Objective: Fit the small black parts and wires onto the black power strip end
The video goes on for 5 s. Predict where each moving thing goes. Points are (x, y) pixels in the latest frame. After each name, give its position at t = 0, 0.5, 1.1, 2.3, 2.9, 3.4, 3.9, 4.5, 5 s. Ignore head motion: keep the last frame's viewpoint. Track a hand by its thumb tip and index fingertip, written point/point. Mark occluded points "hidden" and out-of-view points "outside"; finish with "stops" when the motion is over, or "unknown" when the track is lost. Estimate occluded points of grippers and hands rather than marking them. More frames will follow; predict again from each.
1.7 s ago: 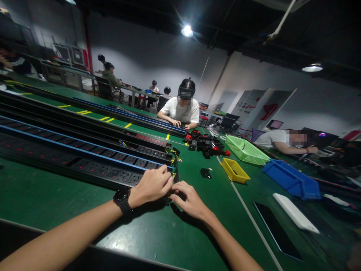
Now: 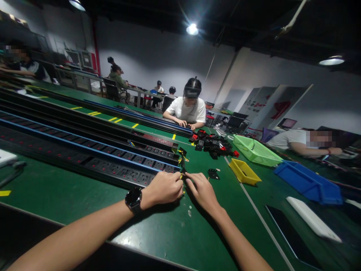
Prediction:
black square end cap: (184, 172) (204, 173) (200, 173) (199, 173) (199, 173) (192, 158) (201, 164) stops
right hand: (187, 180)/(183, 174) (207, 174)/(206, 169) (201, 177)/(204, 173) (206, 158)/(205, 161) (205, 164)/(204, 164) (197, 157)/(194, 156) (184, 156)/(184, 155) (177, 155)/(177, 158) (193, 153)/(193, 155)

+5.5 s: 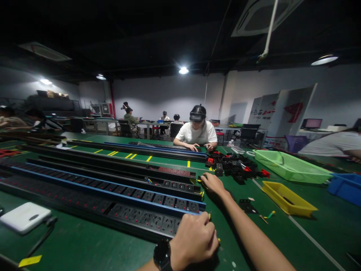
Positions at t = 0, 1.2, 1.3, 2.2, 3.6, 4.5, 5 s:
black end plate with holes: (246, 205) (246, 205) (246, 205) (246, 205) (251, 202) (261, 204) (261, 204)
left hand: (215, 235)/(208, 234) (216, 236)/(208, 235) (216, 235)/(208, 235) (216, 235)/(209, 234) (212, 226)/(206, 231) (216, 243)/(211, 233) (214, 240)/(213, 238)

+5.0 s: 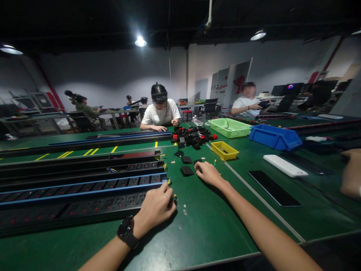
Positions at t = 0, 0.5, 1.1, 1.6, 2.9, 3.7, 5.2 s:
black end plate with holes: (197, 162) (197, 162) (197, 162) (197, 162) (196, 158) (179, 203) (175, 206)
left hand: (170, 201)/(170, 200) (172, 201)/(169, 192) (170, 200)/(170, 191) (171, 199)/(169, 195) (171, 202)/(170, 202) (184, 215)/(169, 205) (179, 211)/(170, 203)
right hand: (198, 171)/(195, 170) (170, 189)/(171, 187) (169, 193)/(170, 192) (169, 188)/(171, 191) (200, 158)/(195, 151) (181, 203)/(181, 201) (181, 204)/(180, 205)

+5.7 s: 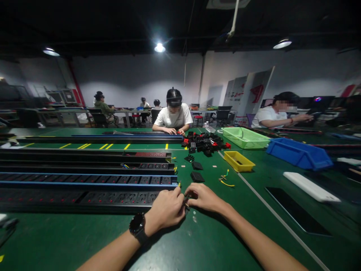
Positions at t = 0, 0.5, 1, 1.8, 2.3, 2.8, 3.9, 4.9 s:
right hand: (188, 203)/(185, 199) (205, 175)/(205, 176) (218, 171)/(216, 172) (207, 178)/(206, 178) (216, 173)/(215, 173) (230, 173)/(229, 173) (220, 181)/(218, 181) (219, 182)/(217, 183)

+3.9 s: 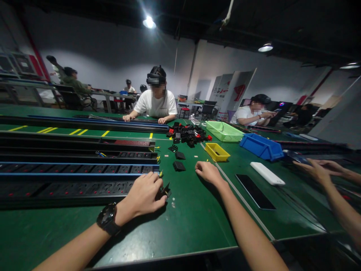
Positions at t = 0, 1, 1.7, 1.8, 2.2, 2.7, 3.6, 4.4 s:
curved yellow wire: hidden hidden hidden hidden (184, 174) (177, 171) (158, 149) (158, 149)
right hand: (198, 170)/(197, 171) (198, 171)/(196, 172) (197, 171)/(196, 172) (196, 170)/(195, 171) (181, 169)/(182, 169) (176, 171)/(176, 170) (160, 149)/(159, 147) (162, 148)/(162, 149)

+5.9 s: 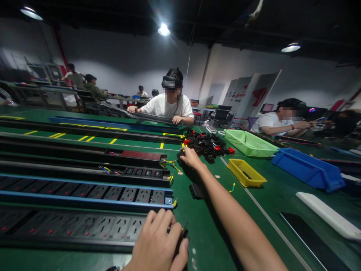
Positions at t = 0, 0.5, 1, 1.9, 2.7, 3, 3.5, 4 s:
black square end cap: (190, 170) (178, 163) (176, 164) (174, 162) (174, 162) (174, 162) hidden hidden
curved yellow wire: (175, 166) (175, 166) (175, 166) (175, 166) (175, 166) (175, 166) (176, 168) (166, 168)
black end plate with holes: (181, 156) hidden hidden hidden (189, 162) stops
left hand: (182, 237)/(181, 238) (183, 237)/(180, 239) (184, 237)/(180, 238) (183, 237)/(180, 240) (180, 229)/(179, 234) (174, 184)/(168, 183) (171, 175)/(168, 179) (171, 176)/(168, 182)
right hand: (182, 156)/(180, 150) (175, 156)/(172, 154) (173, 158)/(170, 156) unknown

